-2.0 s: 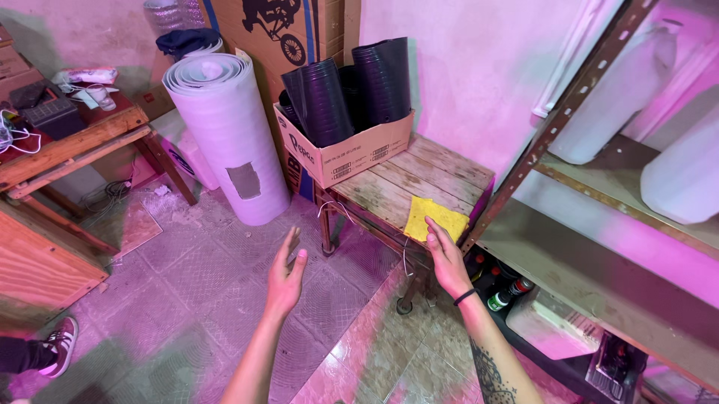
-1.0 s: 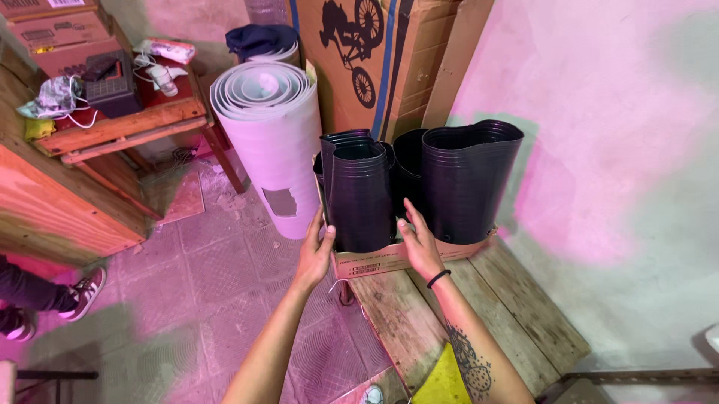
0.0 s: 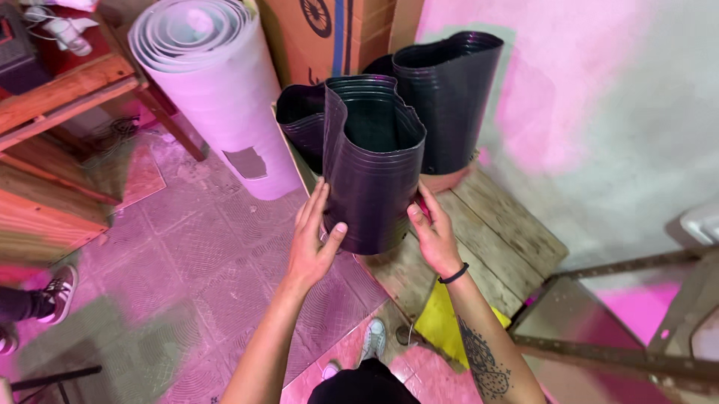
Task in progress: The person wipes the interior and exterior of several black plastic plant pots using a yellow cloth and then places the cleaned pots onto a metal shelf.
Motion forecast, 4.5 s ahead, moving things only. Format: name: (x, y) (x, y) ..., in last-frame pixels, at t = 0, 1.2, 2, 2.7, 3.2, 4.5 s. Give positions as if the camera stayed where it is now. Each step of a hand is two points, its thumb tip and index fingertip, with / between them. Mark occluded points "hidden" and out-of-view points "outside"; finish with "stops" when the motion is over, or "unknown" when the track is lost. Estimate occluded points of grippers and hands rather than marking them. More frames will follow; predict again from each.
black plastic plant pot: (373, 168) (448, 292) (429, 289) (411, 283) (403, 285) (433, 277)
yellow cloth: (452, 323) (452, 323) (479, 326) (442, 322) (443, 305) (447, 307)
left hand: (344, 224)/(328, 183) (453, 357)/(455, 318) (412, 356)/(410, 304) (398, 346)/(404, 302) (410, 363)/(400, 301) (446, 371)/(442, 308)
right hand: (409, 205)/(415, 178) (458, 342)/(467, 321) (494, 339)/(492, 330) (414, 337)/(409, 311) (410, 310)/(418, 286) (424, 333)/(425, 311)

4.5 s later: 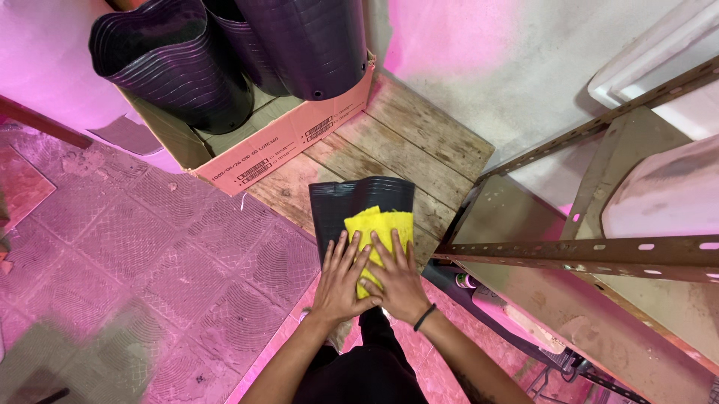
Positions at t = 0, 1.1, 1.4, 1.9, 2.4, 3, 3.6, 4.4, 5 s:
black plastic plant pot: (351, 219) (357, 223) (363, 223) (349, 222) (341, 229) (346, 228) (355, 208) (334, 229) (372, 218)
yellow cloth: (380, 241) (382, 241) (385, 242) (385, 224) (394, 207) (378, 225) (382, 233) (382, 221) (409, 230)
left hand: (385, 305)/(372, 244) (372, 305)/(348, 247) (375, 298)/(354, 244) (370, 296)/(359, 237) (351, 294)/(338, 244) (347, 299)/(333, 246) (385, 287)/(371, 233) (351, 292)/(330, 241) (359, 292)/(346, 240)
right hand: (361, 274)/(359, 251) (365, 277)/(365, 243) (366, 277)/(361, 248) (364, 251)/(362, 225) (369, 232)/(373, 207) (375, 247)/(384, 213) (364, 281)/(358, 253) (360, 241)/(364, 213) (390, 266)/(402, 227)

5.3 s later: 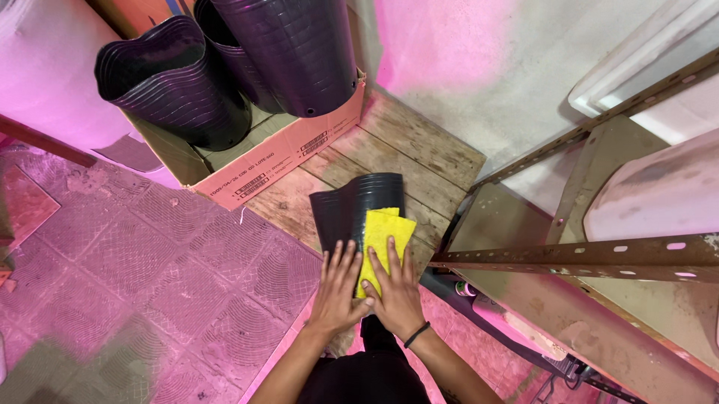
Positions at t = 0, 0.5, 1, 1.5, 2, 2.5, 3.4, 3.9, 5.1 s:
black plastic plant pot: (353, 222) (337, 228) (315, 237) (364, 230) (359, 218) (344, 233) (373, 226) (351, 227) (369, 223)
yellow cloth: (385, 244) (379, 216) (364, 244) (398, 236) (388, 246) (390, 240) (410, 236) (395, 232) (393, 236)
left hand: (370, 296)/(358, 250) (376, 295)/(351, 243) (340, 305)/(315, 259) (362, 307)/(345, 251) (385, 299)/(377, 245) (362, 297)/(347, 246) (363, 297)/(352, 247) (380, 294)/(366, 244) (381, 304)/(369, 252)
right hand: (363, 284)/(370, 250) (357, 249)/(360, 221) (343, 274)/(345, 240) (384, 275)/(394, 235) (369, 286)/(364, 257) (366, 263)/(364, 236) (389, 276)/(400, 240) (370, 257)/(370, 231) (370, 283)/(376, 250)

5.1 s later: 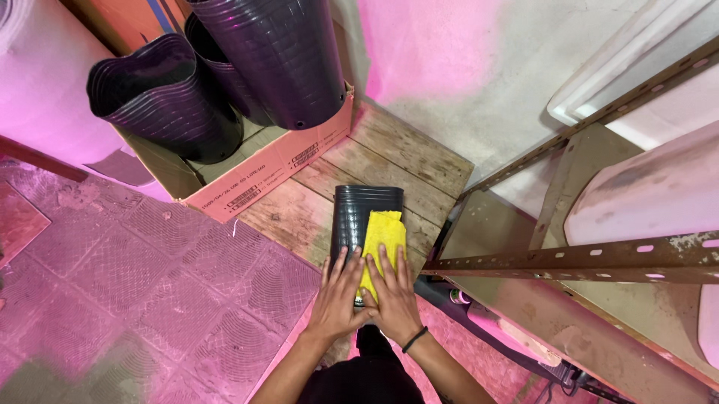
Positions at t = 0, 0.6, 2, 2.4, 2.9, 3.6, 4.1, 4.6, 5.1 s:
black plastic plant pot: (361, 232) (340, 229) (338, 224) (323, 229) (306, 251) (359, 243) (347, 239) (332, 242) (318, 257)
yellow cloth: (384, 245) (374, 252) (365, 251) (360, 255) (357, 257) (392, 248) (390, 227) (376, 229) (374, 253)
left hand: (373, 313)/(361, 261) (361, 303)/(341, 250) (369, 302)/(357, 250) (350, 305)/(335, 253) (321, 305)/(302, 262) (352, 300)/(345, 262) (371, 304)/(354, 251) (345, 303)/(324, 256) (322, 311)/(298, 270)
right hand: (362, 292)/(368, 259) (357, 285)/(350, 255) (357, 291)/(349, 261) (349, 291)/(338, 264) (339, 286)/(338, 257) (376, 282)/(384, 250) (372, 251)/(373, 225) (354, 251)/(358, 223) (361, 245)/(373, 227)

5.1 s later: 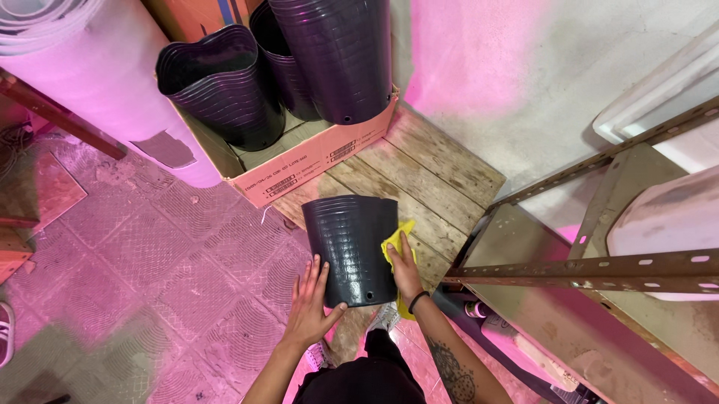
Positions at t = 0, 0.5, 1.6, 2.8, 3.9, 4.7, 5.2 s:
black plastic plant pot: (352, 248) (342, 273) outside (538, 289) (545, 293) stops
yellow cloth: (400, 254) (391, 269) outside (526, 324) outside (441, 234) (428, 116)
left hand: (347, 303)/(326, 262) (316, 300)/(296, 262) outside/(463, 394) (496, 271)/(494, 250) outside/(358, 366) (264, 271)/(269, 231) (301, 136)/(289, 106)
right hand: (389, 245)/(400, 229) (391, 268)/(395, 256) outside/(534, 400) (561, 314)/(563, 304) outside/(510, 396) (466, 228)/(467, 207) (442, 92)/(442, 83)

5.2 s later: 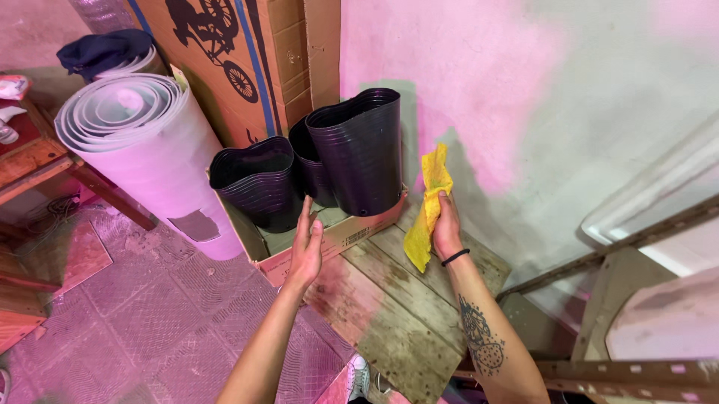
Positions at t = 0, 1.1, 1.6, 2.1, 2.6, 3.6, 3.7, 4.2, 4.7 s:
black plastic plant pot: (359, 153) (370, 185) (404, 318) (401, 314) (390, 308) (379, 373) stops
yellow cloth: (429, 205) (424, 217) (439, 350) (426, 343) (424, 337) (418, 317) (398, 315) (303, 345) (286, 367)
left hand: (315, 222)/(307, 196) (339, 231)/(327, 206) (371, 330)/(374, 307) (400, 370)/(398, 331) (386, 379)/(378, 330) (360, 324)/(362, 300) (353, 323)/(350, 322) (264, 350)/(266, 369) (250, 359)/(260, 368)
right hand: (440, 187)/(441, 178) (423, 226)/(426, 202) (430, 365)/(442, 331) (406, 368)/(409, 338) (405, 355)/(401, 330) (459, 328)/(421, 323) (437, 323)/(398, 321) (323, 363)/(319, 348) (320, 352)/(333, 311)

